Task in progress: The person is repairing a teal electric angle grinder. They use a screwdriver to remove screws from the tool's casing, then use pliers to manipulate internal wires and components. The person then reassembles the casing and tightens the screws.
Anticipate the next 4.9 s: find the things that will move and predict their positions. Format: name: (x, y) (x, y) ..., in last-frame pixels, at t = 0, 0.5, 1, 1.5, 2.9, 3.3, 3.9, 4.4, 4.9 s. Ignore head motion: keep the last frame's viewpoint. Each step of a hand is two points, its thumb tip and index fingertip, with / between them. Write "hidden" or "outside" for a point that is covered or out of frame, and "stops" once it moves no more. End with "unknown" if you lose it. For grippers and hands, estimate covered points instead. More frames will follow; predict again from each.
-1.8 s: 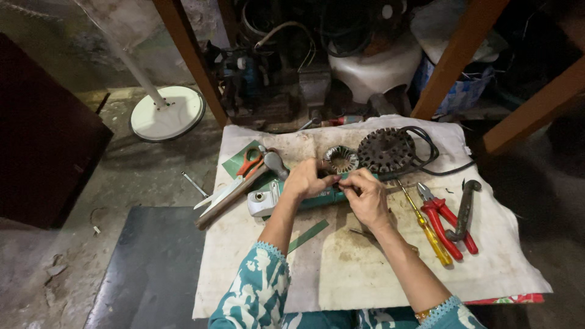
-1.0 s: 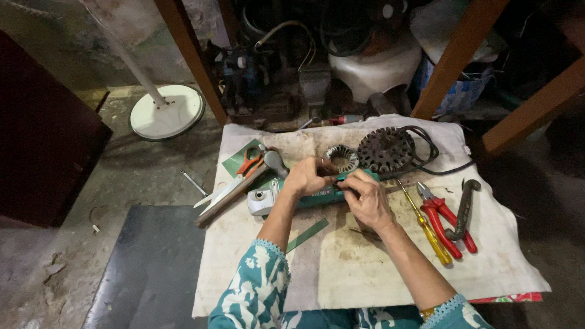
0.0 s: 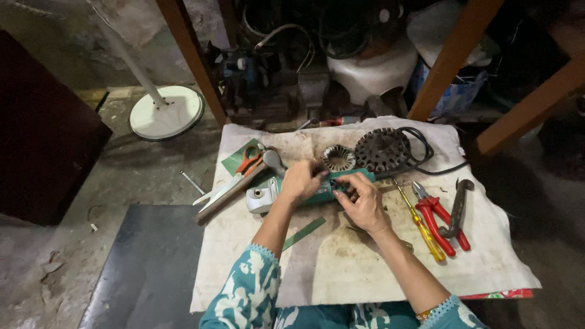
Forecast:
right hand: (337, 193)/(340, 181) (336, 181)/(342, 183) (344, 183)/(343, 175) (338, 184)/(334, 174) (343, 187)/(337, 180) (343, 183)/(341, 181) (340, 183)/(342, 179) (338, 188)/(336, 182) (337, 192)/(335, 185)

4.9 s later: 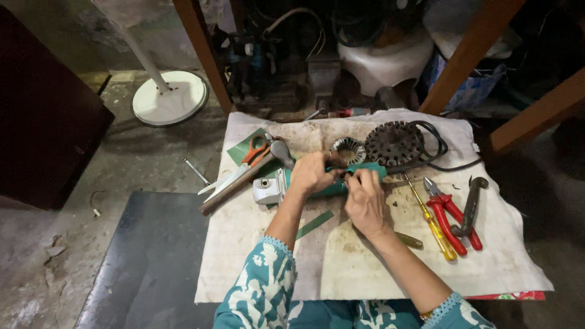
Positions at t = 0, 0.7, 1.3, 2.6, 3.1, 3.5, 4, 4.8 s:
small black plastic cover: hidden hidden hidden (372, 199) (371, 186) (350, 176) stops
left hand: (340, 173)/(341, 162) (340, 173)/(339, 160) (342, 171)/(339, 160) (354, 195)/(328, 161) (351, 194)/(327, 162) (346, 196)/(327, 161) (348, 193)/(326, 161) (341, 193)/(326, 160)
right hand: (351, 185)/(349, 178) (344, 191)/(350, 180) (342, 194)/(350, 178) (373, 206)/(380, 197) (374, 197)/(379, 180) (358, 184)/(356, 167) (354, 185)/(353, 168) (341, 195)/(340, 167)

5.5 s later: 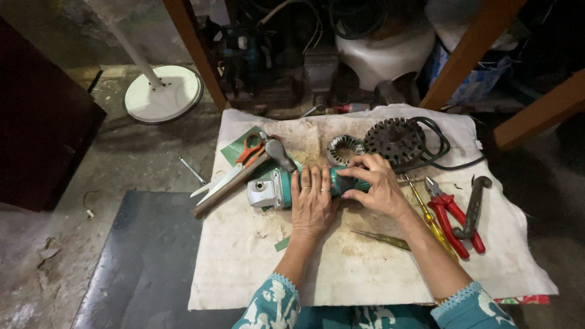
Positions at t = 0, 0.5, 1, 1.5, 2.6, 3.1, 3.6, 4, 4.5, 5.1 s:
left hand: (342, 197)/(323, 163) (345, 198)/(322, 163) (342, 196)/(323, 162) (344, 198)/(323, 162) (343, 197)/(331, 162) (348, 194)/(328, 163) (346, 188)/(334, 161) (346, 186)/(335, 158) stops
right hand: (344, 199)/(340, 172) (342, 193)/(344, 168) (341, 192)/(342, 168) (341, 191)/(342, 168) (346, 190)/(345, 166) (354, 188)/(354, 170) (356, 186)/(355, 170) (356, 184)/(355, 170) (357, 184)/(357, 171) (361, 180)/(358, 171)

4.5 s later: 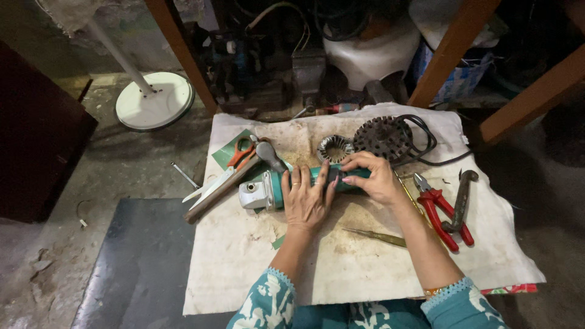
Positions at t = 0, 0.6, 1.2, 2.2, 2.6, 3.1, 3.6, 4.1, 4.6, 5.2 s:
left hand: (333, 184)/(324, 159) (331, 182)/(325, 161) (336, 183)/(326, 163) (331, 187)/(321, 166) (331, 192)/(326, 167) (333, 191)/(326, 165) (331, 187)/(324, 166) (334, 182)/(325, 167) (334, 183)/(324, 167) (333, 205)/(322, 171)

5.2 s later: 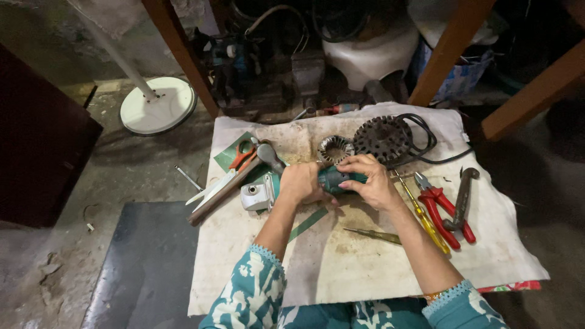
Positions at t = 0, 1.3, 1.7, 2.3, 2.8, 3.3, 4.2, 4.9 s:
left hand: (333, 205)/(322, 172) (345, 195)/(324, 171) (341, 189)/(334, 164) (341, 190)/(336, 159) (340, 192)/(337, 157) (345, 187)/(337, 157) stops
right hand: (342, 188)/(339, 169) (343, 188)/(338, 169) (345, 184)/(340, 167) (350, 184)/(344, 165) (348, 182)/(343, 169) (347, 181)/(344, 169) (345, 181)/(343, 169) (348, 174)/(343, 167)

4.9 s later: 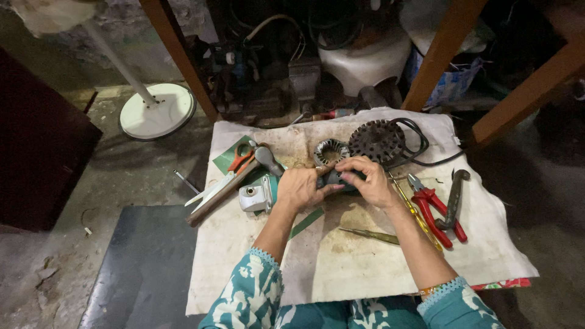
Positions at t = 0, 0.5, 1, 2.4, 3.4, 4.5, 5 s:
tiny screw: hidden hidden hidden hidden hidden (374, 198) (342, 168)
left hand: (341, 188)/(336, 162) (334, 183)/(325, 165) (333, 186)/(315, 164) (333, 193)/(319, 167) (333, 185)/(326, 170) stops
right hand: (344, 176)/(340, 170) (350, 174)/(346, 163) (346, 185)/(359, 158) (342, 185)/(341, 172) (343, 185)/(340, 174) (375, 200)/(378, 198) (343, 169)/(346, 167)

